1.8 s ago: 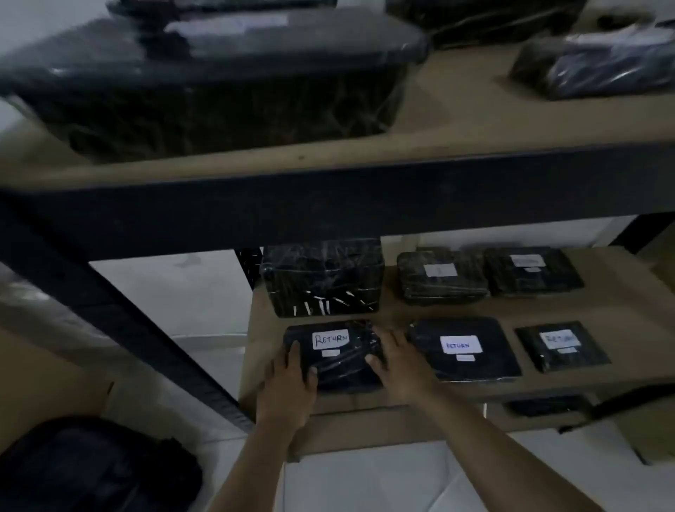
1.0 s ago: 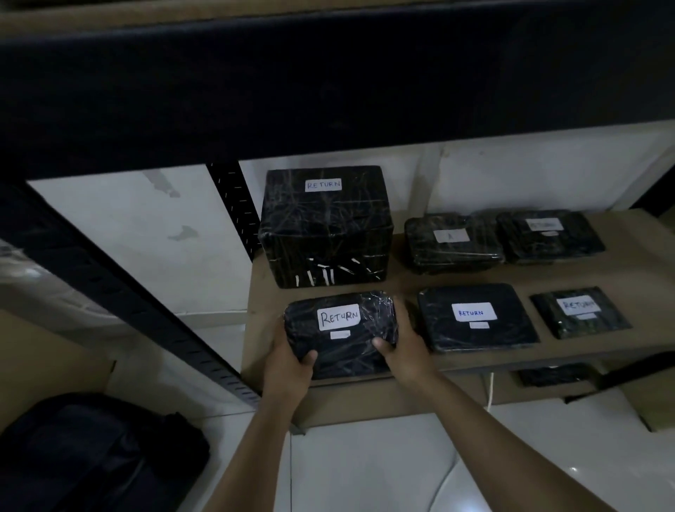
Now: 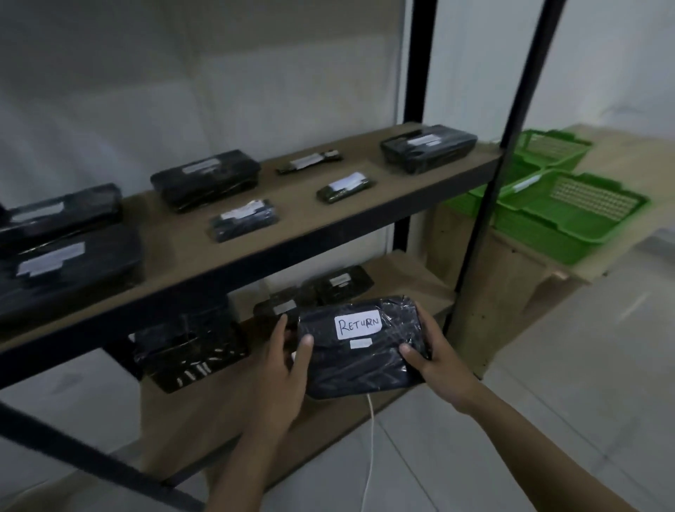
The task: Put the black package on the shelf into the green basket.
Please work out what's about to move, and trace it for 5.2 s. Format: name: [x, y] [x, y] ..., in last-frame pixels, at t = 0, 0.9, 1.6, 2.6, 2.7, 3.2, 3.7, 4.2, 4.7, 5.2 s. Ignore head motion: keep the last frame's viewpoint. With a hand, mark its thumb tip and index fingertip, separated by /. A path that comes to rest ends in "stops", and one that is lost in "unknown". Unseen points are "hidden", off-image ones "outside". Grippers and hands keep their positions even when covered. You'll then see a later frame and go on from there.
flat black RETURN package: [362, 346] [580, 234] [601, 185] [572, 228] [573, 227] stops
left hand: [313, 335]/[289, 307] [546, 232]/[513, 212] [582, 202]/[543, 194] [544, 224]/[526, 209] [544, 226]/[525, 210] [548, 218]/[525, 209] [604, 206]/[533, 210] [510, 286]/[465, 280] [430, 348]/[392, 337] [359, 338]/[327, 326]
right hand: [397, 345]/[410, 300] [606, 236]/[614, 205] [617, 185]/[616, 164] [582, 225]/[564, 210] [583, 225]/[565, 206] [582, 219]/[567, 207] [613, 208]/[582, 207] [567, 257]/[514, 254] [460, 304]/[441, 286] [392, 310]/[380, 291]

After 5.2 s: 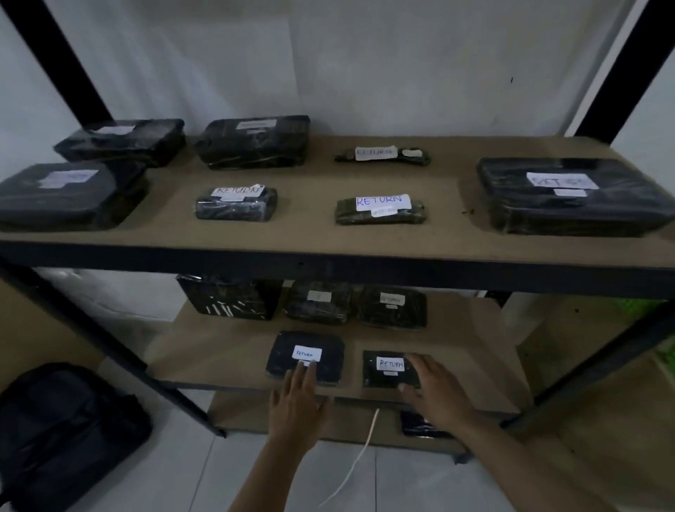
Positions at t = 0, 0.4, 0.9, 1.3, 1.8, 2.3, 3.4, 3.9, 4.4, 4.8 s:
glossy black RETURN package: [392, 307] [392, 307] [392, 307] [393, 311] [408, 331] [466, 382] outside outside outside outside
left hand: [331, 390]/[310, 352] [359, 340]/[348, 312] [376, 311]/[364, 294] [372, 320]/[354, 300] [379, 348]/[365, 312] [429, 401]/[410, 331] outside outside outside outside
right hand: [397, 382]/[403, 348] [406, 344]/[419, 322] [412, 314]/[431, 303] [412, 324]/[419, 316] [435, 351]/[442, 332] [522, 406]/[535, 376] outside outside outside outside

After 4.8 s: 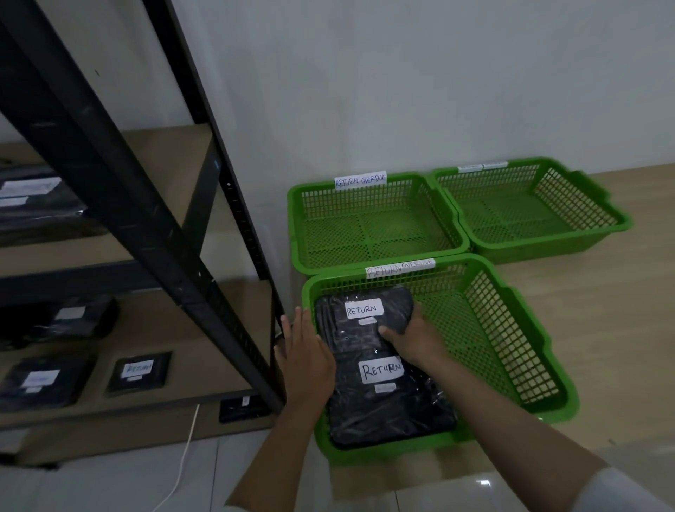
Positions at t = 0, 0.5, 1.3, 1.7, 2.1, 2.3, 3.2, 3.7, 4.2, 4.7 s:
black box package with red RETURN label: [37, 206] [37, 206] [37, 206] [37, 206] [37, 206] [37, 206] [30, 196] outside outside [40, 432]
left hand: [313, 331]/[303, 304] [312, 332]/[300, 304] [216, 378]/[202, 337] [59, 451]/[49, 412] outside outside outside outside outside outside
right hand: [379, 326]/[414, 305] [385, 338]/[413, 310] [276, 348]/[308, 308] [122, 416]/[164, 362] [29, 398]/[60, 340] outside [32, 198]/[80, 142] outside outside [121, 461]/[197, 382]

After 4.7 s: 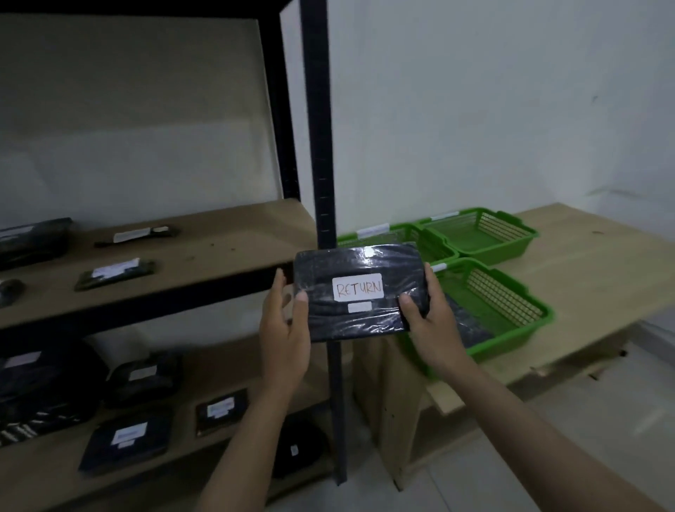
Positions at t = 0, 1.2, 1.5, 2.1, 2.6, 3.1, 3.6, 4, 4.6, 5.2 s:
black box package with red RETURN label: [360, 291] [513, 270] [511, 285] [494, 299] [488, 317] [491, 311] stops
left hand: [300, 291]/[279, 265] [448, 305]/[414, 294] [449, 317]/[415, 309] [461, 313]/[410, 313] [465, 307]/[410, 317] [466, 305]/[410, 314] [421, 316]/[368, 306] [349, 308]/[305, 288] [210, 295]/[169, 271] outside
right hand: [399, 294]/[422, 257] [542, 264]/[542, 241] [529, 268]/[518, 245] [488, 275]/[467, 266] [474, 307]/[460, 291] [482, 311]/[473, 299] [449, 304]/[446, 287] [379, 296]/[370, 272] [262, 279]/[256, 247] [54, 262]/[62, 234]

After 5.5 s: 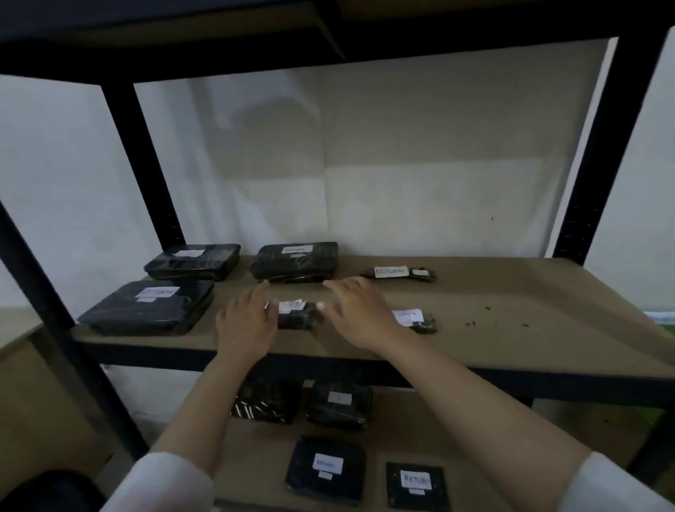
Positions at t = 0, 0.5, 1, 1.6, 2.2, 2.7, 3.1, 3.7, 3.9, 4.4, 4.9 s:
small black RETURN package: [293, 315] [288, 315] [285, 314] [360, 318] outside outside outside outside outside outside outside
left hand: [273, 298]/[263, 278] [268, 303]/[269, 291] [265, 314]/[266, 294] [332, 315]/[322, 275] outside/[663, 406] outside outside outside outside outside outside
right hand: [320, 299]/[324, 277] [295, 308]/[312, 302] [291, 322]/[307, 291] [380, 333]/[388, 290] outside outside outside outside outside outside outside

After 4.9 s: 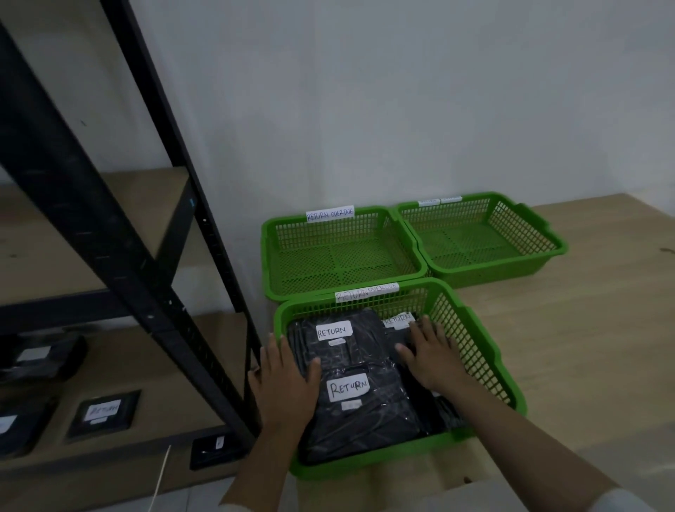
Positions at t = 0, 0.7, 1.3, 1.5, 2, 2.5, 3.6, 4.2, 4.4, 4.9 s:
left hand: [317, 351]/[282, 332] [235, 378]/[222, 328] outside outside outside outside outside outside outside outside
right hand: [398, 341]/[413, 316] [311, 386]/[344, 351] [112, 400]/[168, 333] outside/[43, 334] outside outside outside outside outside outside

